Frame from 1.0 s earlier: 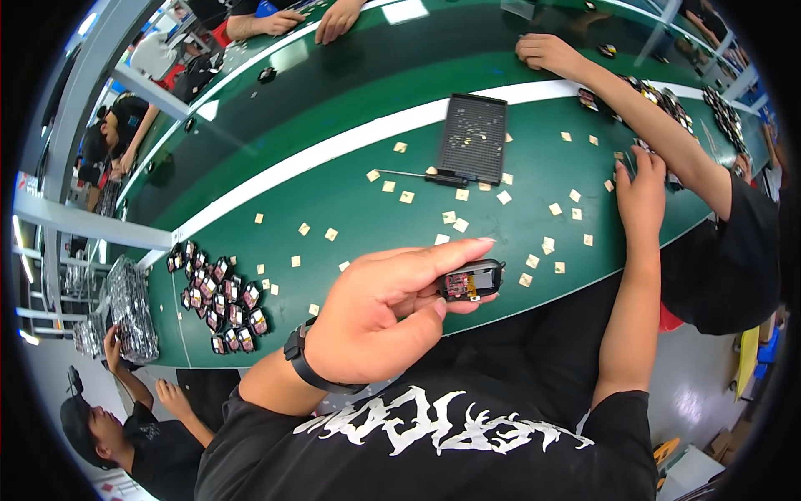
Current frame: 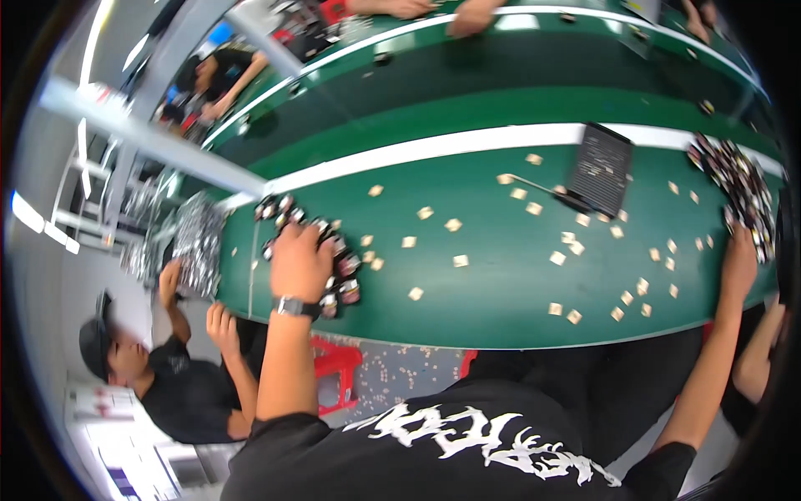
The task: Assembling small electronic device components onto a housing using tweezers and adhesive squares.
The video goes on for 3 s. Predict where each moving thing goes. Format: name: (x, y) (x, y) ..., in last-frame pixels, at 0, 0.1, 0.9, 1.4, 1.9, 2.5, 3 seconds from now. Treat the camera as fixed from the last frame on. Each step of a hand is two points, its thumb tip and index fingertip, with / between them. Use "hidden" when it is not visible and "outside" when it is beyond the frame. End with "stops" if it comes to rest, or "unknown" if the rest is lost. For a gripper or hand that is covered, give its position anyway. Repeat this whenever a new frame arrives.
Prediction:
black device housing with yellow-taped battery: hidden hidden (590, 268) (586, 275) (583, 278) (583, 254) (588, 246)
left hand: (324, 246)/(315, 232) (336, 241)/(327, 222) (594, 257)/(610, 245) (589, 254)/(590, 250) (590, 254)/(593, 251) (581, 236)/(582, 217) (587, 249)/(587, 228)
right hand: (737, 240)/(737, 219) (731, 242)/(733, 223) (599, 303)/(597, 285) (651, 328)/(680, 277) (737, 376)/(715, 411) (636, 259)/(629, 260) (615, 268)/(619, 258)

